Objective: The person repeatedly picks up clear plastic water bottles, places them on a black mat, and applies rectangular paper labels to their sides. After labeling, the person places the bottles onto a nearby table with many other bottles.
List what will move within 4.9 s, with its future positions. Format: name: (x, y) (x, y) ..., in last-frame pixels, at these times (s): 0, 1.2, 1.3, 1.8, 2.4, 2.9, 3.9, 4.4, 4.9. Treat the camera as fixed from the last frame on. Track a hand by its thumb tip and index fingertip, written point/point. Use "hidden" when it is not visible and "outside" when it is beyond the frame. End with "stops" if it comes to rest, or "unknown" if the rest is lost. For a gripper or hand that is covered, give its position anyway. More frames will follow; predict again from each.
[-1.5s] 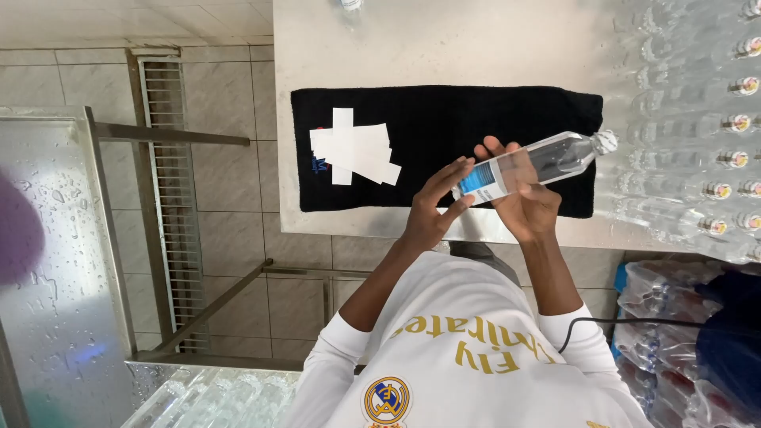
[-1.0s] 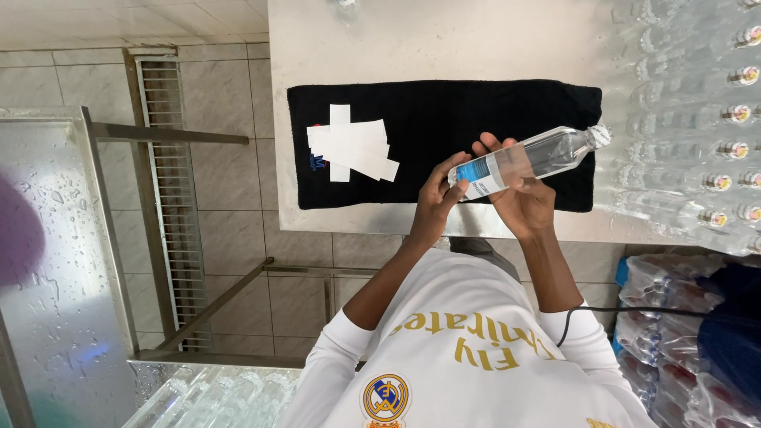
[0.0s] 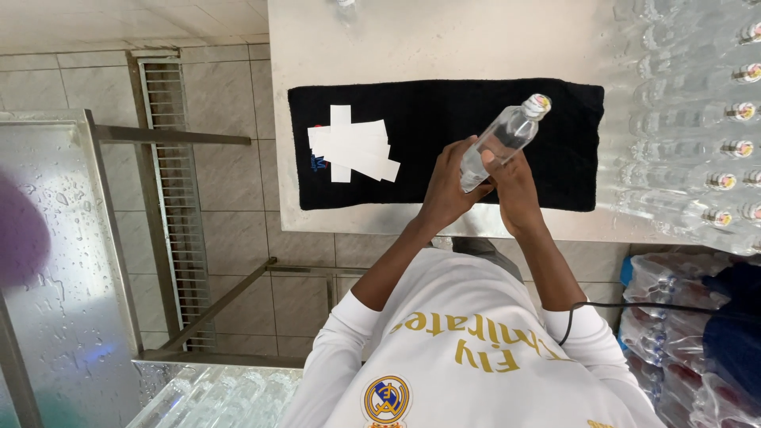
clear plastic water bottle: (502, 143) outside stops
clear plastic water bottle: hidden hidden hidden outside (564, 38) (471, 146) (488, 145) stops
blue and white bottle label: hidden outside outside outside outside (636, 178) (501, 182) (508, 189) (520, 193)
white label backing strip: hidden hidden hidden hidden hidden (633, 177) (500, 181) (506, 187) (515, 190)
left hand: (493, 187)/(477, 139) outside outside outside outside (484, 94)/(465, 94) (481, 146)/(483, 138) (492, 177)/(495, 169) (493, 185)/(493, 182)
right hand: (483, 150)/(486, 130) (724, 227)/(712, 223) outside outside outside (636, 190)/(643, 189) (510, 187)/(518, 168) (490, 189)/(503, 170) (534, 181)/(530, 176)

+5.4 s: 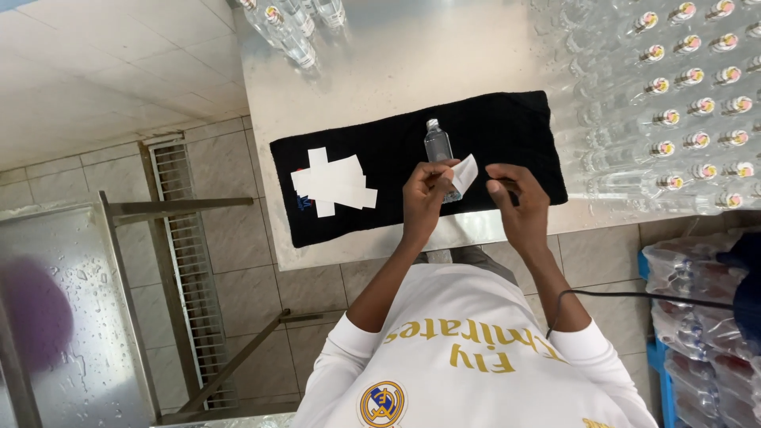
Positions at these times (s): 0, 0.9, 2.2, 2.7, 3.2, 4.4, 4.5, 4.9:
blue and white bottle label: (463, 176) (475, 205) (475, 191) (476, 175) (481, 197) (471, 163) (461, 161) (440, 171)
white label backing strip: (463, 176) (477, 200) (475, 191) (476, 176) (470, 196) (330, 151) stops
left hand: (450, 172)/(449, 171) (463, 194)/(461, 194) (472, 170)/(480, 163) (454, 197)/(462, 173) (468, 183)/(477, 171) (470, 199)/(449, 164) (467, 191)/(445, 157) (438, 177)/(423, 153)
right hand: (489, 180)/(492, 168) (490, 175)/(480, 174) (483, 181)/(481, 170) (499, 169)/(493, 171) (474, 189)/(470, 185) (486, 155)/(485, 140) (474, 153)/(470, 138) (480, 154)/(478, 143)

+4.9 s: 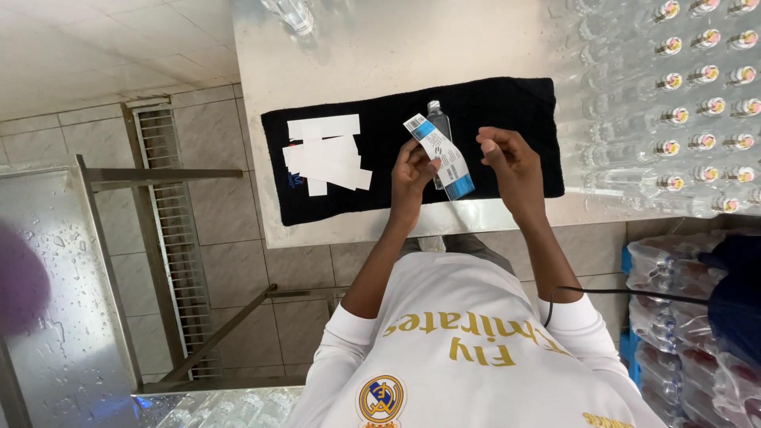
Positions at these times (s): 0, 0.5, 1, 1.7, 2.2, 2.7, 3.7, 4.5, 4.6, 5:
clear plastic water bottle: (441, 133) (441, 133) (441, 133) (441, 133) (441, 133) (441, 133) (422, 159) (463, 154) (482, 156) (518, 161)
blue and white bottle label: (440, 156) (479, 153) (447, 172) (448, 169) (447, 169) (447, 169) (451, 164) (423, 178) (428, 170) (463, 149)
left hand: (438, 162)/(424, 135) (440, 171)/(435, 162) (434, 179)/(430, 189) (437, 174)/(429, 180) (436, 177)/(426, 177) (435, 175)/(425, 176) (418, 140)/(393, 141) (490, 163)/(462, 130) (509, 162)/(486, 121) (489, 186)/(479, 161)
right hand: (484, 140)/(482, 128) (482, 160)/(485, 165) (458, 173)/(462, 184) (454, 168)/(459, 175) (455, 171)/(459, 178) (450, 170)/(454, 174) (451, 191)/(476, 158) (455, 199)/(474, 148) (456, 189)/(478, 144) (501, 164)/(523, 138)

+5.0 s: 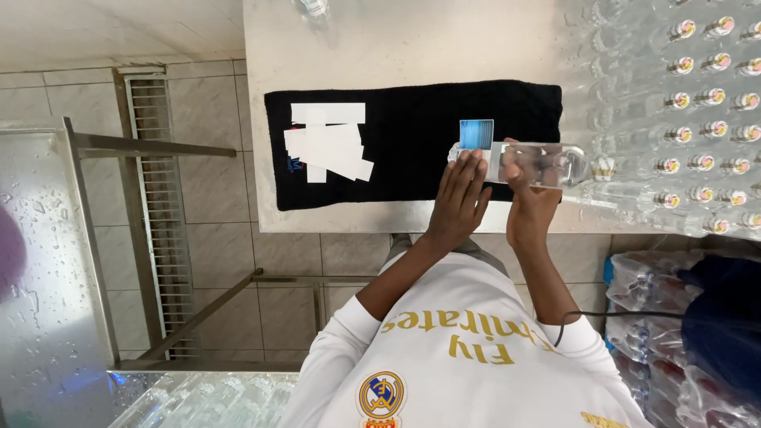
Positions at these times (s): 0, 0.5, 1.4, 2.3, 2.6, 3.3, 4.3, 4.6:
clear plastic water bottle: (529, 164) (499, 214) (358, 54) outside stops
clear plastic water bottle: hidden hidden hidden outside outside outside (454, 153) (446, 148)
blue and white bottle label: (477, 147) (472, 186) hidden outside stops
blue and white bottle label: hidden hidden hidden outside outside outside (514, 155) (486, 165)
white label backing strip: hidden hidden hidden hidden hidden hidden (499, 160) (480, 165)
left hand: (493, 187)/(487, 161) (480, 184)/(473, 165) (375, 64)/(340, 44) (302, 23)/(307, 0) outside outside (454, 107)/(465, 119) (451, 154)/(452, 145)
right hand: (508, 166)/(532, 142) (462, 220)/(501, 192) (492, 187)/(509, 156) outside outside outside (494, 175)/(518, 154) (473, 183)/(500, 157)

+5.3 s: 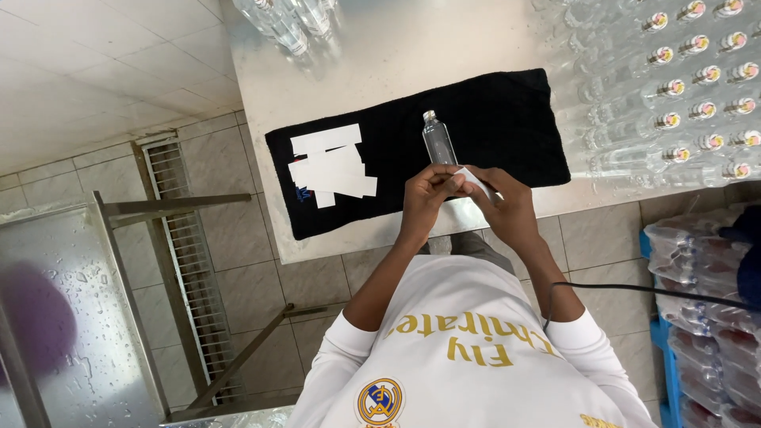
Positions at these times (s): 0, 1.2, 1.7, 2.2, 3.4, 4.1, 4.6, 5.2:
blue and white bottle label: (474, 183) (483, 180) (491, 158) (485, 149) (445, 165) (449, 174) stops
white label backing strip: (474, 183) (476, 186) (479, 177) (455, 171) (347, 149) stops
left hand: (457, 177)/(461, 169) (477, 165)/(485, 149) (488, 183)/(480, 154) (426, 161)/(440, 151) (427, 168)/(425, 165) (435, 186)/(424, 187) (433, 190)/(412, 191) (432, 189)/(423, 189)
right hand: (461, 187)/(466, 168) (495, 174)/(496, 168) (486, 176)/(483, 168) (495, 169)/(488, 166) (493, 185)/(491, 165) (460, 176)/(465, 181) stops

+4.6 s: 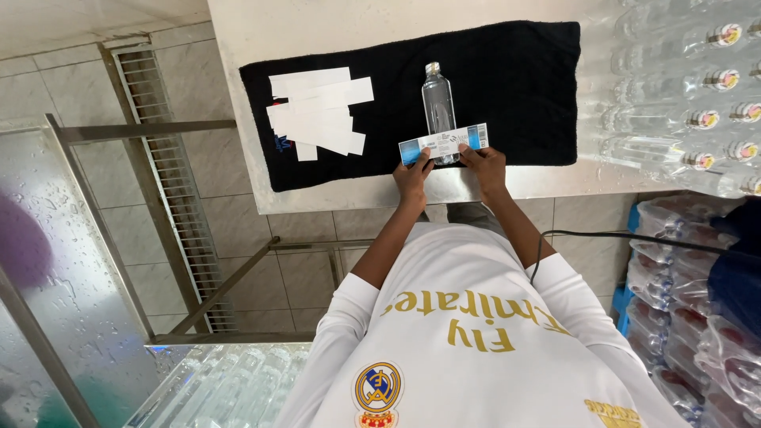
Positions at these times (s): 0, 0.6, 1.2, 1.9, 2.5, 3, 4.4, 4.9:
clear plastic water bottle: (440, 112) (440, 112) (436, 111) (412, 140) (437, 141) (498, 160) outside outside
blue and white bottle label: (444, 144) (443, 145) (440, 142) (442, 147) (464, 159) (465, 121) hidden hidden
left hand: (428, 150)/(406, 146) (427, 150)/(417, 147) (432, 145)/(423, 142) (426, 113)/(398, 107) (484, 145)/(439, 104) (482, 158)/(472, 130) outside outside
right hand: (455, 141)/(462, 150) (455, 144)/(461, 150) (435, 146)/(469, 133) (431, 172)/(458, 132) (451, 172)/(477, 115) (488, 147)/(525, 112) (522, 148)/(537, 120) (601, 165)/(615, 145)

